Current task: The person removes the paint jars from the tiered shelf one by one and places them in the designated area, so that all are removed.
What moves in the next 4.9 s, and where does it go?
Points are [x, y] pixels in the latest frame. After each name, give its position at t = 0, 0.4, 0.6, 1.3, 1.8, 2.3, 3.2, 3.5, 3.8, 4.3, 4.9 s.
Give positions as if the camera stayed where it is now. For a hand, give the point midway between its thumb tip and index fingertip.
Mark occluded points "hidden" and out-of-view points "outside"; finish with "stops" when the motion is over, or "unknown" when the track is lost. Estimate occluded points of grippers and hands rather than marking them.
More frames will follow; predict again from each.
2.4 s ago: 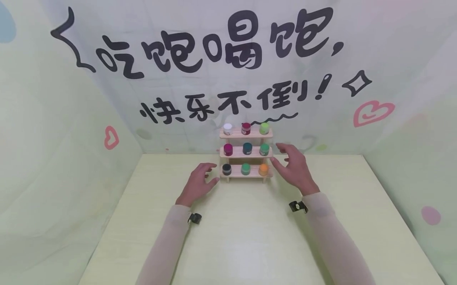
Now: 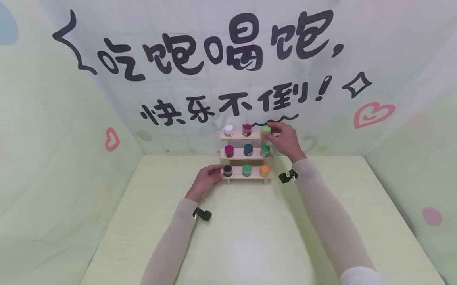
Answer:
lime green paint jar: [266, 131] [265, 137] [264, 140] [258, 157] [249, 171] [238, 183] [228, 196] stops
right hand: [267, 128] [264, 134] [263, 139] [258, 156] [249, 171] [238, 183] [228, 198] [228, 198] [228, 197] [233, 187] [241, 172]

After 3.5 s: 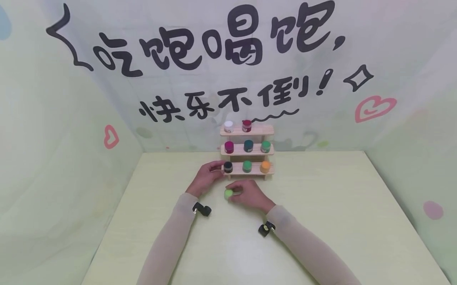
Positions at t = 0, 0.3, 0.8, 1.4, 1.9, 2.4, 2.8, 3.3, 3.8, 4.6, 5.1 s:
dark red paint jar: [246, 125] [246, 125] [246, 125] [246, 125] [246, 125] [246, 125] [246, 125] [247, 125] [247, 126] [249, 131] [248, 146]
right hand: [228, 195] [228, 194] [233, 184] [241, 169] [245, 155] [250, 139] [253, 130] [250, 124] [246, 123] [248, 129] [247, 144]

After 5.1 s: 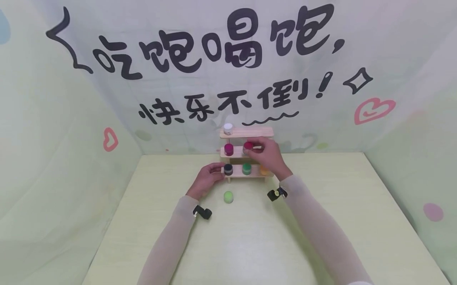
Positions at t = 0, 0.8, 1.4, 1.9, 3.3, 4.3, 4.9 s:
dark red paint jar: [248, 148] [250, 167] [250, 183] [247, 194] stops
right hand: [247, 146] [249, 168] [249, 184] [246, 195] [247, 192] [244, 159] [240, 136]

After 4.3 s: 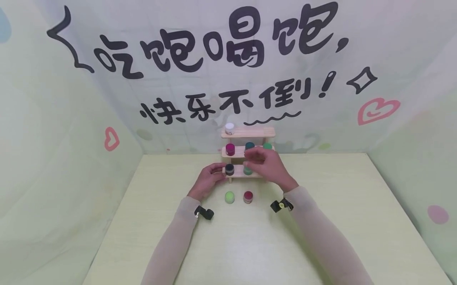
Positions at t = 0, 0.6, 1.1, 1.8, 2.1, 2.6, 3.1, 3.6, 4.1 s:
white paint jar: [230, 128] [230, 128] [230, 128] [230, 128] [231, 128] [237, 132] [243, 143] [250, 153] [255, 167]
right hand: [245, 159] [241, 136] [234, 125] [229, 127] [230, 127] [236, 130] [242, 141] [249, 153] [255, 166]

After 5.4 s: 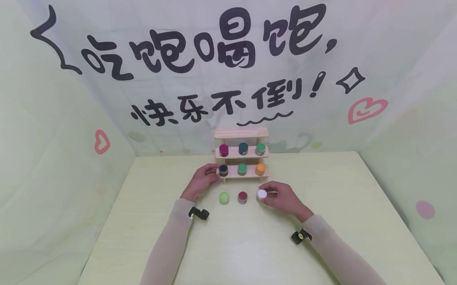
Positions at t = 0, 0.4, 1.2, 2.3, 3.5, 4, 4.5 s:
emerald green paint jar: [261, 149] [261, 149] [261, 149] [261, 149] [260, 149] [260, 153] [259, 159]
right hand: [262, 197] [261, 200] [264, 189] [268, 159] [260, 148] [261, 151] [259, 159]

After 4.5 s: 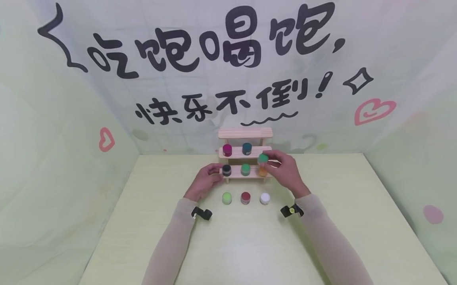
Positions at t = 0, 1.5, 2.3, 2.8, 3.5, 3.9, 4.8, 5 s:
emerald green paint jar: [263, 160] [242, 194] [230, 212] [227, 215] stops
right hand: [263, 159] [242, 194] [229, 213] [226, 217] [225, 216] [228, 212] [243, 183] [246, 175]

